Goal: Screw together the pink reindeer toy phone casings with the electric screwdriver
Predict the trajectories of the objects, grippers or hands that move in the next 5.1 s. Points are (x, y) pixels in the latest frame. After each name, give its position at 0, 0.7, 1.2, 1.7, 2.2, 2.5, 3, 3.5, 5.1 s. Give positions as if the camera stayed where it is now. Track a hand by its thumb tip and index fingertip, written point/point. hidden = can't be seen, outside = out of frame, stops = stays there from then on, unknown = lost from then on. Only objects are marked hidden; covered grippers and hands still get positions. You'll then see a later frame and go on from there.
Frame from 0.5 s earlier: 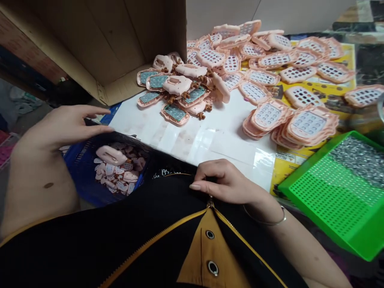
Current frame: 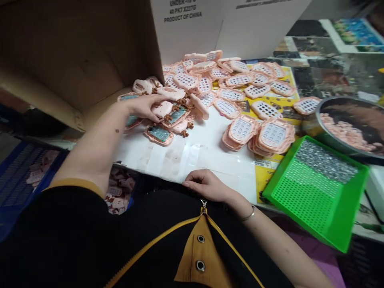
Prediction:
pink antlered back casing with circuit board: (161, 109) (149, 105) (188, 138) (196, 163) (189, 169) (191, 179) (189, 175) (182, 152) (204, 153)
pink keypad front casing: (241, 130) (241, 128) (205, 148) (208, 171) hidden hidden hidden (201, 159) (208, 155)
left hand: (158, 124)/(168, 104) (135, 85)/(161, 101) (171, 114)/(200, 129) (190, 145)/(204, 149) (187, 158)/(200, 162) (190, 167)/(203, 171) (190, 163)/(203, 167) (162, 131)/(195, 134) unknown
right hand: (179, 183)/(185, 190) (237, 142)/(233, 143) (210, 168)/(201, 167) (202, 166)/(203, 148) (193, 165)/(195, 150) (197, 168)/(194, 157) (196, 164)/(193, 153) (218, 156)/(192, 155) (198, 171)/(197, 152)

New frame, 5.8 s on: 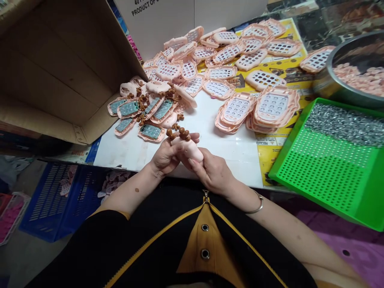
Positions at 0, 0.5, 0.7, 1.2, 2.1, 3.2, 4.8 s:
pink antlered back casing with circuit board: (187, 149) (199, 139) (200, 140) (187, 153) (187, 154) (184, 151) (247, 158)
pink keypad front casing: (193, 155) (203, 146) (204, 143) (188, 156) (188, 158) hidden hidden
left hand: (186, 145)/(188, 138) (206, 151)/(198, 129) (206, 152)/(202, 140) (184, 163)/(191, 147) (179, 159)/(182, 148) (189, 159)/(187, 146) (260, 153)/(261, 147)
right hand: (191, 161)/(189, 156) (200, 150)/(194, 147) (203, 147)/(194, 146) (199, 158)/(205, 140) (197, 158)/(199, 153) (185, 153)/(179, 146) unknown

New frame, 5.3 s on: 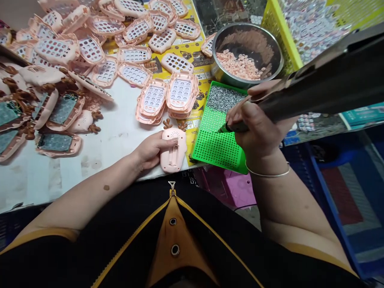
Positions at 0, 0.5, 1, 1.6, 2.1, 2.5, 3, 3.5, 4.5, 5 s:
dark electric screwdriver: (312, 90) (290, 89) (276, 129) (233, 142) (241, 139) (262, 118) (285, 96) (280, 121) (273, 129) (267, 135)
left hand: (182, 143)/(182, 136) (181, 143)/(182, 137) (181, 152)/(182, 143) (182, 153)/(184, 143) (181, 154)/(182, 145) (182, 152)/(181, 145) (182, 152)/(182, 144) (183, 154)/(182, 148) unknown
right hand: (242, 105)/(249, 93) (232, 108)/(234, 100) (253, 129)/(238, 144) (198, 140)/(203, 132) (183, 146)/(193, 141) unknown

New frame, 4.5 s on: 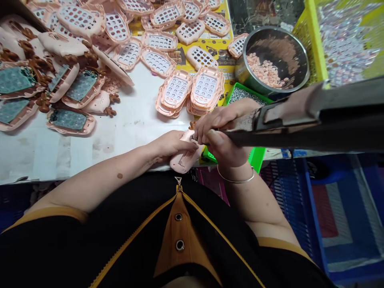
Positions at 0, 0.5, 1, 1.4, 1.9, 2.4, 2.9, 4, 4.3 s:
dark electric screwdriver: (345, 128) (349, 132) (346, 98) (336, 119) (315, 181) (300, 172) (335, 144) (326, 97) (330, 111)

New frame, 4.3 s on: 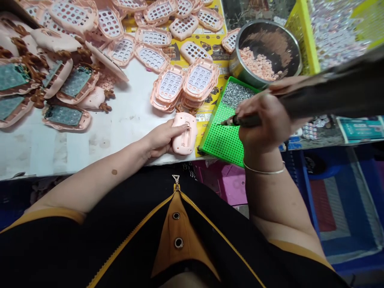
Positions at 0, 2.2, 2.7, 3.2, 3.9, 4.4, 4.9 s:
pink antlered back casing with circuit board: (184, 133) (103, 152) (113, 141) hidden hidden hidden hidden
pink antlered back casing with circuit board: (12, 76) (12, 76) (12, 76) (12, 76) (12, 76) outside (103, 136)
left hand: (192, 129)/(191, 123) (84, 176)/(118, 139) (98, 185)/(110, 152) unknown
right hand: (265, 94)/(264, 97) (127, 180)/(129, 152) (134, 159)/(136, 148) unknown

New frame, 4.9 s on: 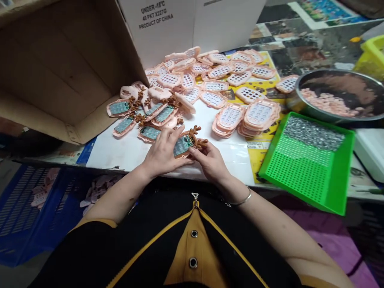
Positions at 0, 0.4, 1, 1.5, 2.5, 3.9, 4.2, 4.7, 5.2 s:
pink antlered back casing with circuit board: (182, 145) (181, 160) (169, 145) (170, 149) (174, 154) (180, 147) (183, 148) (184, 150) (179, 158)
pink keypad front casing: (230, 117) (230, 117) (225, 116) (192, 147) (198, 151) (188, 149) (188, 149) (189, 151) (186, 162)
left hand: (190, 159)/(181, 125) (179, 151)/(191, 152) (156, 128)/(181, 134) (165, 135)/(180, 141) (170, 139)/(187, 141) (188, 138)/(186, 138) (194, 141)/(190, 136) (189, 146)/(191, 134) (180, 145)/(183, 142)
right hand: (189, 147)/(190, 145) (200, 145)/(198, 147) (226, 132)/(221, 138) (205, 164)/(199, 165) (211, 147)/(190, 148) (185, 158)/(187, 144) (184, 159)/(185, 145) (183, 164)/(184, 149) (186, 169)/(176, 161)

